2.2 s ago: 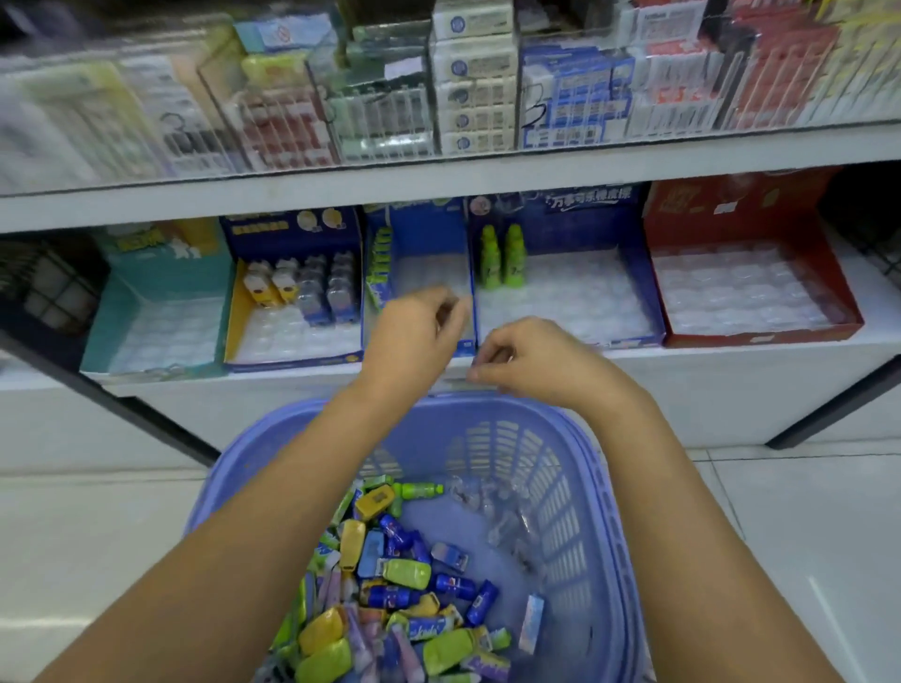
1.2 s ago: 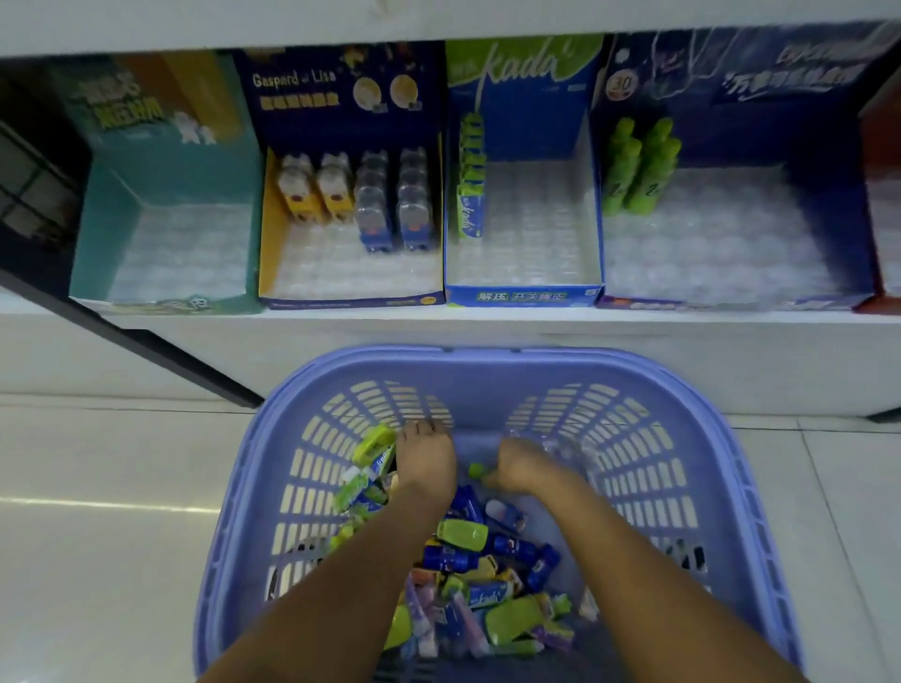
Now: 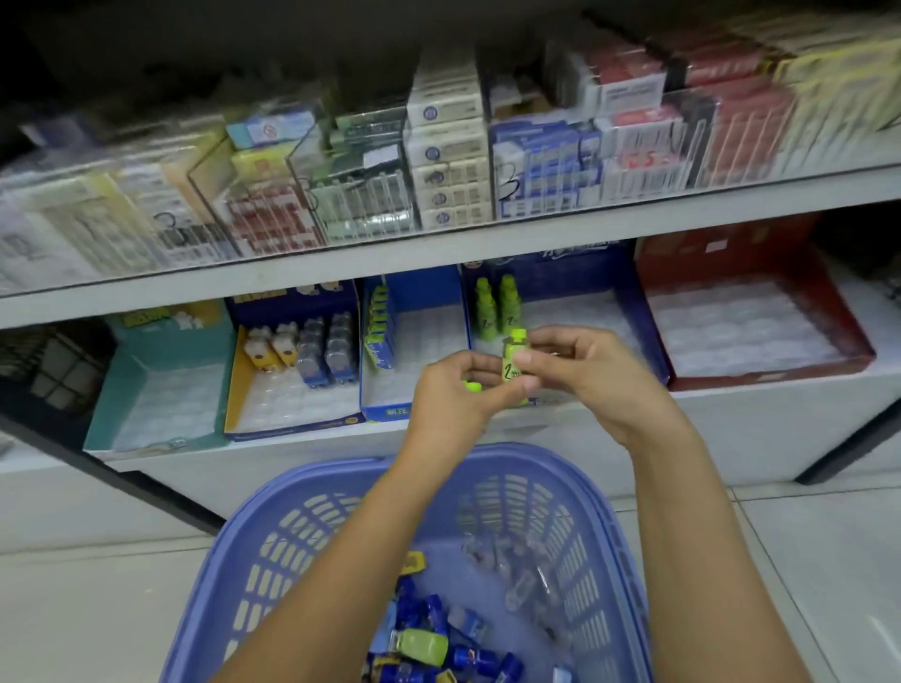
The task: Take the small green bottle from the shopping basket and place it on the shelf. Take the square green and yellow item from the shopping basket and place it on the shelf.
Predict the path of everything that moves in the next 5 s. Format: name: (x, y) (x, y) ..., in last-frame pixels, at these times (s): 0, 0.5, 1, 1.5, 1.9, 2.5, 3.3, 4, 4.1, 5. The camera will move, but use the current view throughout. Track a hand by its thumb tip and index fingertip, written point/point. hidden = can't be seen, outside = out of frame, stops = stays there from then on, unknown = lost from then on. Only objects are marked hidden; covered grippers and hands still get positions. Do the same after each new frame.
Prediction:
small green bottle: (515, 358) (495, 332) stops
small green bottle: (473, 386) (455, 311) (463, 308) (455, 318) (505, 316) (536, 312) (514, 331) stops
flat green rectangular eraser: (421, 646) (421, 646) (421, 646) (421, 646) (421, 646) (421, 646) (421, 646) (421, 646) (421, 646) (442, 620)
left hand: (534, 375)/(509, 369) (496, 304)/(493, 301) (493, 304)/(490, 298) (489, 305)/(484, 293) (488, 281)/(507, 269) (545, 292)/(544, 269) (516, 321)/(515, 306) (433, 503)/(419, 515) (418, 596)/(421, 583) (407, 584)/(405, 571)
right hand: (514, 357)/(510, 343) (526, 338)/(526, 314) (530, 350)/(532, 318) (528, 344)/(530, 313) (511, 325)/(515, 311) (547, 295)/(551, 283) (546, 350)/(547, 323) (457, 556)/(468, 547) (457, 630)/(469, 619) (440, 633)/(442, 617)

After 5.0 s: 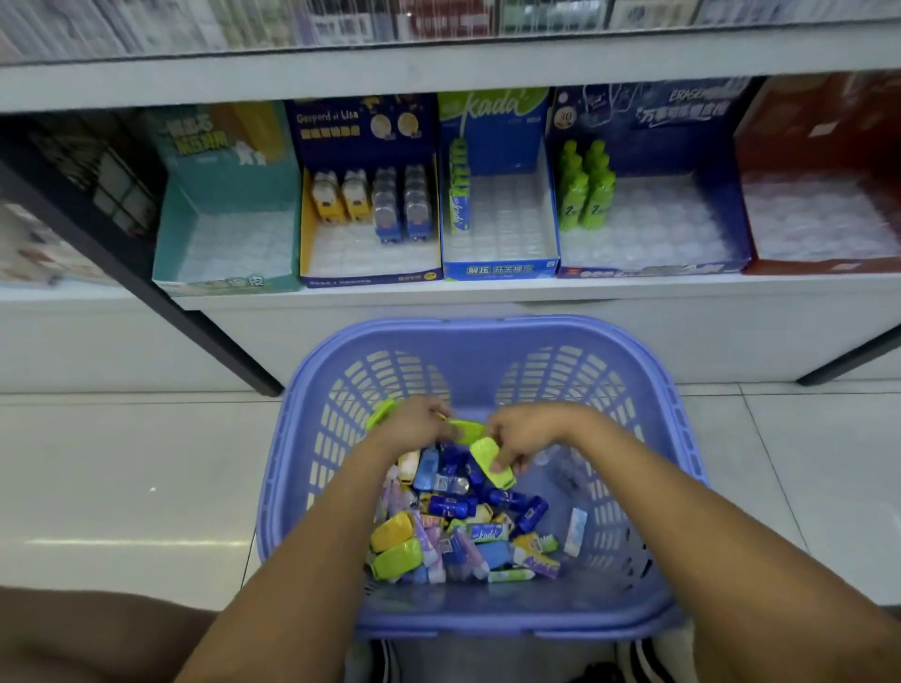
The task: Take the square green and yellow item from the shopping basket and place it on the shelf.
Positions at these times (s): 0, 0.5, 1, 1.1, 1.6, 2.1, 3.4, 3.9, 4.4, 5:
flat green rectangular eraser: (491, 462) (473, 229) (275, 178) (255, 177) (213, 202) (208, 202) hidden (196, 190) stops
flat green rectangular eraser: (466, 430) (359, 283) (206, 282) (188, 278) (193, 291) (172, 297) (191, 212) stops
flat yellow rectangular eraser: (442, 421) (442, 421) (442, 421) (442, 421) (442, 421) (442, 421) (442, 421) (442, 421) (440, 419) (446, 386)
flat yellow rectangular eraser: (408, 463) (408, 463) (408, 463) (408, 463) (408, 463) (408, 463) (408, 463) (408, 463) (412, 445) (418, 420)
left hand: (460, 433)/(456, 423) (359, 264)/(374, 268) (193, 263)/(217, 263) (178, 259)/(202, 264) (183, 274)/(203, 275) (154, 296)/(163, 287) (248, 276)/(227, 248) (288, 287)/(301, 319) (408, 445)/(415, 430) (423, 409)/(413, 399)
right hand: (494, 469)/(499, 456) (464, 217)/(471, 194) (264, 173)/(255, 134) (249, 173)/(237, 138) (205, 186)/(198, 177) (204, 193)/(197, 177) (179, 196)/(187, 190) (308, 274)/(313, 269) (441, 435)/(443, 415) (444, 375)/(441, 395)

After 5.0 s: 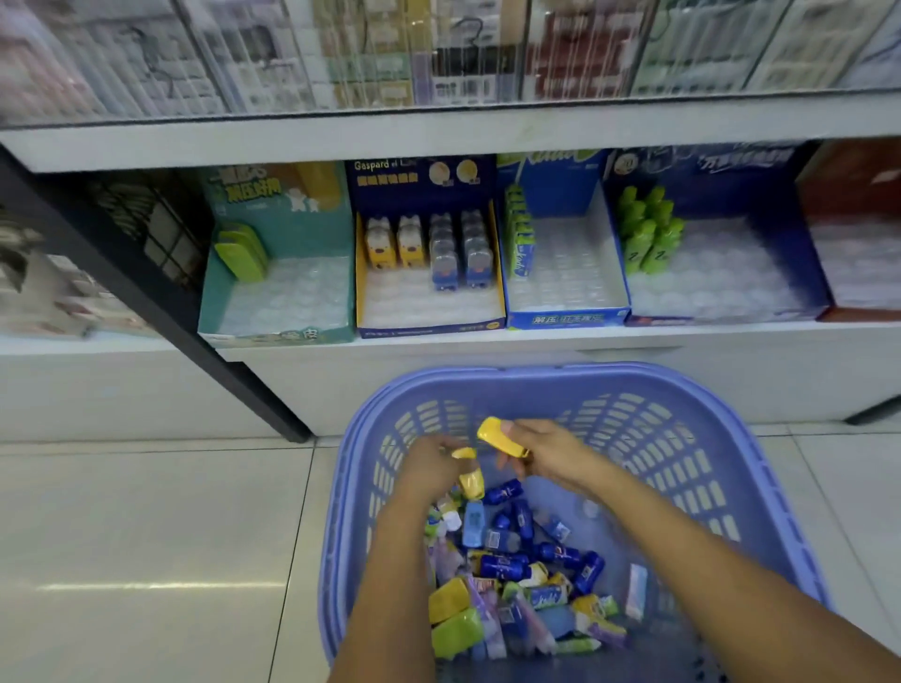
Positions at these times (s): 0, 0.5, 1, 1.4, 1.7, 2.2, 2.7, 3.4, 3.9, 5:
flat yellow rectangular eraser: (501, 438) (359, 312) (304, 231) (307, 244) (303, 245) (299, 231) stops
flat yellow rectangular eraser: (469, 475) (337, 355) (280, 346) (280, 343) (275, 338) (276, 246) (302, 255) (299, 247) stops
flat yellow rectangular eraser: (448, 600) (448, 600) (448, 600) (448, 600) (448, 600) (448, 600) (448, 600) (448, 600) (455, 609) (322, 349)
left hand: (474, 462)/(460, 450) (340, 327)/(357, 331) (269, 309)/(280, 313) (268, 311)/(277, 312) (284, 318)/(275, 306) (284, 281)/(256, 258) (328, 318)/(308, 332) (443, 543)/(445, 528) (453, 613)/(448, 576) (304, 309)/(340, 336)
right hand: (499, 427)/(497, 448) (356, 319)/(360, 293) (311, 224)/(301, 203) (310, 223)/(305, 223) (304, 231)/(304, 224) (287, 239)/(283, 212) (296, 244)/(295, 231) (495, 539)/(487, 522) (547, 571)/(536, 554) (369, 322)/(359, 287)

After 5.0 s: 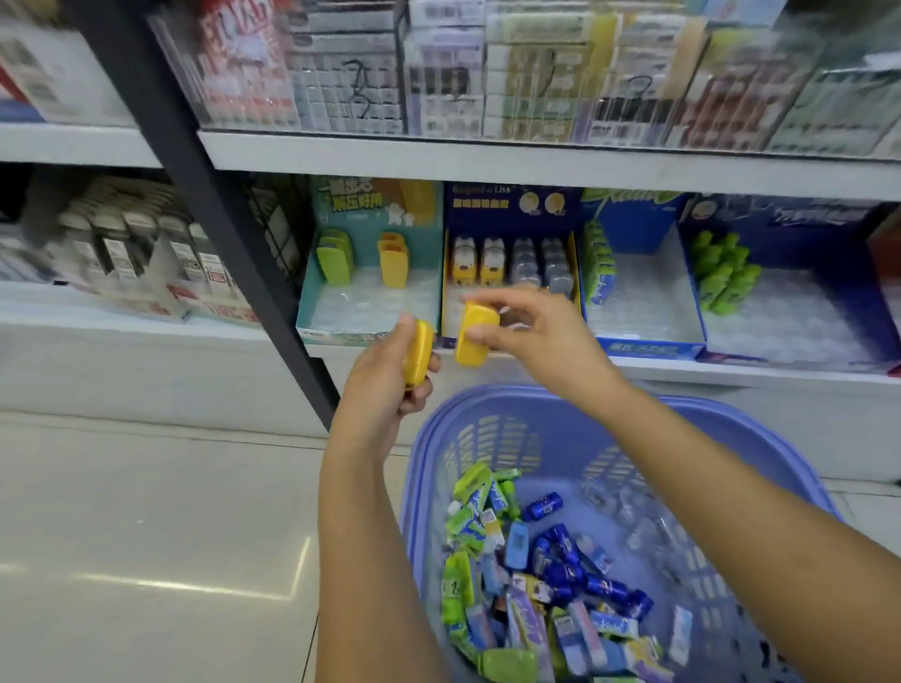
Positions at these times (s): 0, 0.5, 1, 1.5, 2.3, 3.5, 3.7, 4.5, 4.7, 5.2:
flat yellow rectangular eraser: (476, 334) (394, 270) (390, 275) (386, 278) (384, 268) stops
flat yellow rectangular eraser: (417, 352) (346, 339) (345, 330) (350, 323) (383, 289) stops
flat green rectangular eraser: hidden hidden hidden hidden hidden hidden (563, 652) (527, 351) (419, 268) (327, 273)
flat green rectangular eraser: (508, 665) (508, 665) (508, 665) (508, 665) (508, 665) (508, 665) (514, 666) (473, 393) (381, 354) (314, 357)
left hand: (407, 313)/(434, 341) (361, 337)/(367, 333) (350, 333)/(349, 322) (351, 328)/(346, 305) (395, 334)/(383, 314) (504, 668)/(491, 627) (515, 679)/(496, 649) (479, 363)/(481, 395) (369, 325)/(392, 346) (299, 332)/(328, 352)
right hand: (468, 331)/(461, 298) (396, 271)/(392, 249) (391, 271)/(387, 245) (391, 267)/(378, 243) (392, 279)/(380, 261) (559, 623)/(549, 616) (586, 658)/(563, 629) (532, 354)/(530, 324) (426, 271)/(423, 242) (330, 267)/(327, 252)

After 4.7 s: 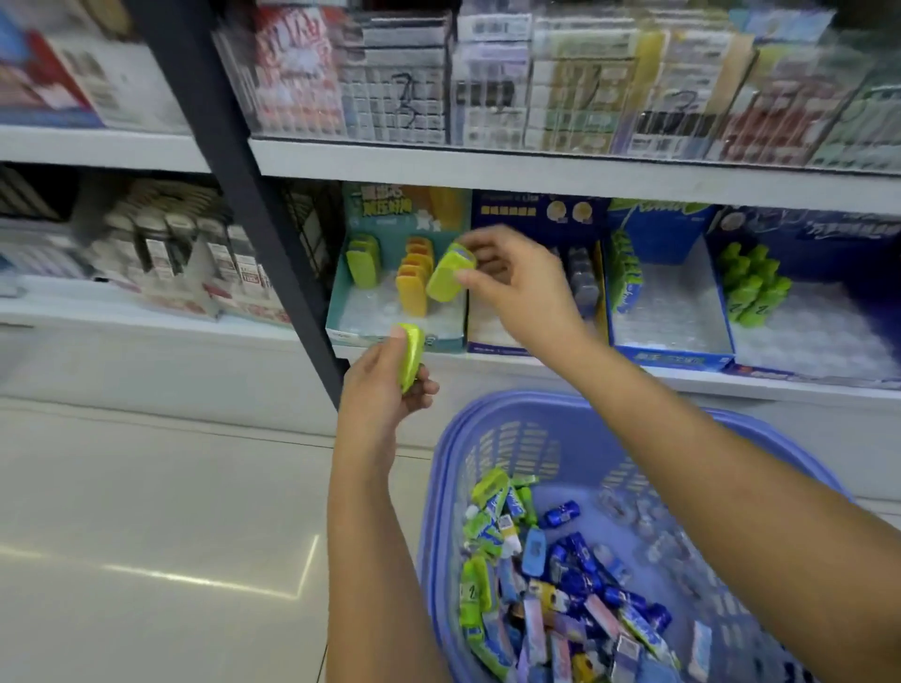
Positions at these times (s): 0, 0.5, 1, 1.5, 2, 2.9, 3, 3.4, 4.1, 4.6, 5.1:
flat green rectangular eraser: (449, 273) (354, 275) (357, 278) (355, 268) stops
flat green rectangular eraser: (410, 356) (344, 357) (344, 359) (339, 325) (348, 285) stops
flat green rectangular eraser: (489, 487) (489, 487) (489, 487) (489, 487) (489, 487) (489, 487) (490, 486) (494, 481) (504, 471) (447, 362) (404, 360)
flat blue rectangular eraser: (534, 552) (534, 552) (534, 552) (534, 552) (534, 552) (534, 552) (534, 552) (534, 552) (554, 513) (515, 274) (449, 255)
left hand: (399, 328)/(420, 348) (331, 333)/(358, 352) (338, 341)/(359, 358) (340, 331)/(329, 317) (361, 346)/(362, 321) (512, 419)/(509, 438) (516, 461)/(512, 463) (499, 495)/(493, 469) (520, 455)/(520, 465) (424, 335)/(475, 336) (408, 341)/(402, 330)
right hand: (456, 276)/(454, 247) (359, 269)/(357, 255) (363, 269)/(366, 260) (346, 293)/(338, 274) (359, 274)/(333, 250) (555, 450)/(546, 437) (588, 493)/(578, 479) (569, 556)/(536, 542) (548, 515)/(572, 525) (517, 271)/(521, 249) (455, 243)/(446, 231)

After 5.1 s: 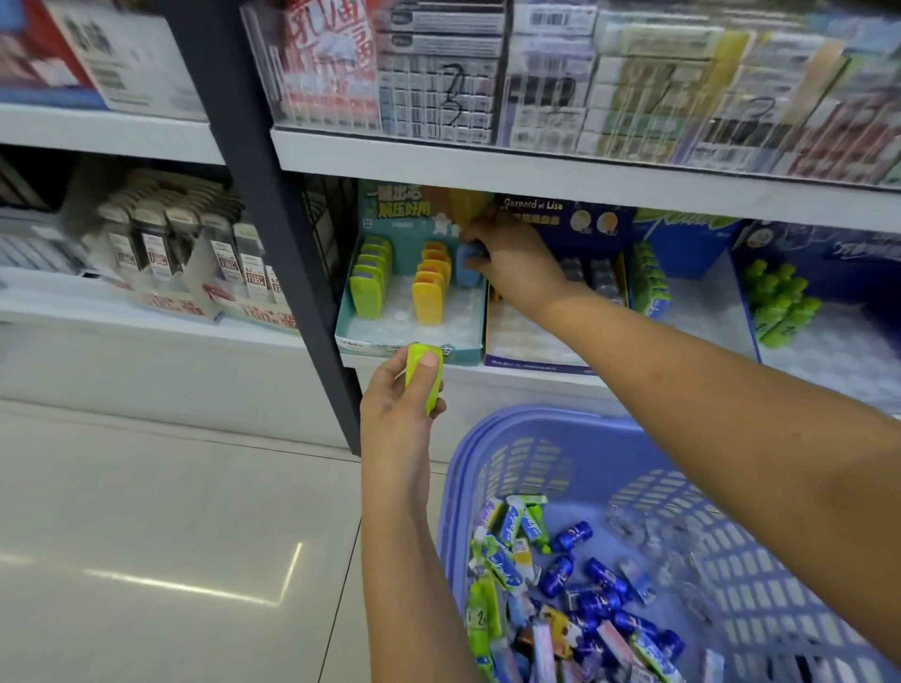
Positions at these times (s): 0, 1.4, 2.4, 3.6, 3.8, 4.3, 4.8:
flat green rectangular eraser: (424, 375) (375, 353) (404, 246) (405, 266) (402, 265) (394, 255) (394, 255)
left hand: (429, 355)/(422, 342) (375, 345)/(364, 327) (436, 350)/(416, 318) (429, 347)/(422, 324) (427, 338)/(421, 310) (543, 534)/(536, 528) (521, 554)/(516, 533)
right hand: (475, 251)/(466, 238) (397, 258)/(381, 245) (411, 236)/(402, 221) (403, 256)/(410, 240) (407, 253)/(402, 234) (621, 570)/(607, 566) (563, 639)/(565, 618)

